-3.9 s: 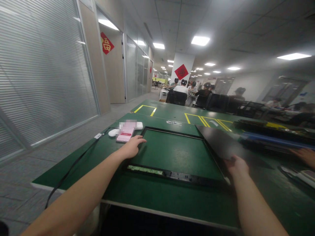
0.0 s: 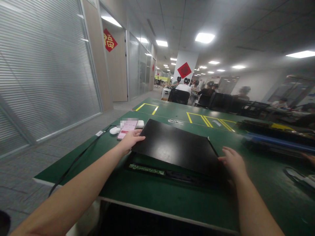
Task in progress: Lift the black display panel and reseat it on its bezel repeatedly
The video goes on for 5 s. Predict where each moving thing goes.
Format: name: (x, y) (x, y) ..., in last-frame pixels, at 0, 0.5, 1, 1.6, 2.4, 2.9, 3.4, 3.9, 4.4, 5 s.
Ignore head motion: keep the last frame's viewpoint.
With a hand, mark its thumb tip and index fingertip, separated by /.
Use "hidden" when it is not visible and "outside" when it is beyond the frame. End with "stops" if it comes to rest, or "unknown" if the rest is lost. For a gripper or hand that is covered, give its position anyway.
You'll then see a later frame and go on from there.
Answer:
left hand: (147, 139)/(147, 132) (149, 141)/(147, 136) (147, 139)/(148, 135) (146, 139)/(147, 135) (146, 141)/(146, 136) (147, 139)/(146, 135) (147, 140)/(147, 136) (142, 139)/(145, 141) (139, 143)/(145, 142) (150, 151)/(151, 140)
right hand: (223, 150)/(222, 148) (221, 152)/(221, 150) (221, 155)/(220, 152) (221, 156)/(218, 154) stops

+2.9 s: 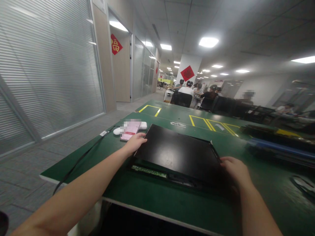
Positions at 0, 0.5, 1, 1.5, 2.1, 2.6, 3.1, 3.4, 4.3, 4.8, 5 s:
left hand: (149, 141)/(149, 136) (150, 141)/(150, 138) (144, 141)/(148, 142) (141, 144)/(147, 143) (152, 153)/(153, 141) (153, 170)/(162, 159) (154, 170)/(163, 164) (153, 170)/(162, 164) (143, 144)/(146, 143) (139, 145)/(146, 142) (139, 145)/(146, 141)

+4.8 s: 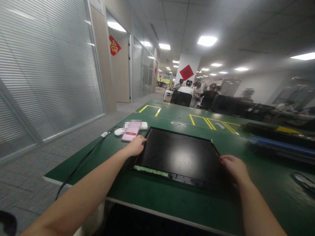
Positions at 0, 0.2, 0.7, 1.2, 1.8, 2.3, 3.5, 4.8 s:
left hand: (141, 145)/(147, 142) (141, 145)/(147, 141) (141, 145)/(149, 140) (146, 143)/(150, 136) (148, 141)/(148, 134) (149, 138)/(150, 133) (149, 141)/(148, 138) (151, 138)/(151, 130)

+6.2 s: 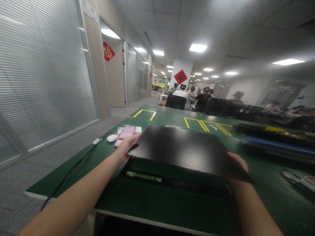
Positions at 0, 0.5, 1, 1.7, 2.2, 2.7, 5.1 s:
black display panel: (182, 148) (217, 143) (231, 148) (232, 150) (233, 151) hidden (185, 147)
left hand: (142, 137)/(146, 135) (146, 155)/(148, 144) (143, 153)/(146, 148) (143, 152)/(146, 149) (143, 153)/(146, 150) (143, 154)/(147, 151) (144, 141)/(146, 138)

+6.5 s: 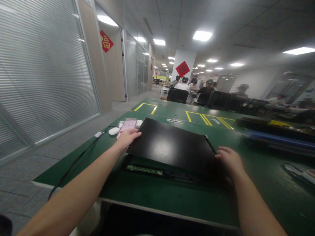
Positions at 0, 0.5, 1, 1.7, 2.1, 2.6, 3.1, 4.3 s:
left hand: (144, 134)/(143, 132) (146, 136)/(145, 135) (147, 139)/(144, 136) (147, 140)/(144, 137) (146, 140)/(145, 137) (145, 139)/(145, 136) (145, 140)/(146, 135) (142, 142)/(142, 140)
right hand: (218, 152)/(218, 148) (219, 152)/(218, 149) (219, 153)/(216, 151) stops

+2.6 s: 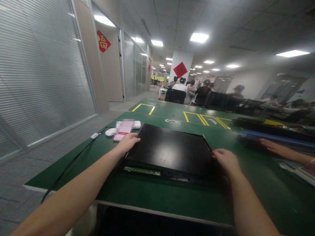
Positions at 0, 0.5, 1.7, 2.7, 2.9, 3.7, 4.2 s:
left hand: (142, 140)/(143, 137) (143, 141)/(143, 136) (140, 143)/(140, 140) (144, 147)/(143, 137) (145, 152)/(147, 142) (147, 170)/(156, 159) (147, 169)/(158, 163)
right hand: (215, 153)/(212, 154) (216, 153)/(213, 154) (216, 155)/(213, 153) (215, 154)/(212, 154) (214, 154)/(212, 153) (205, 156)/(201, 152) (205, 156)/(201, 153)

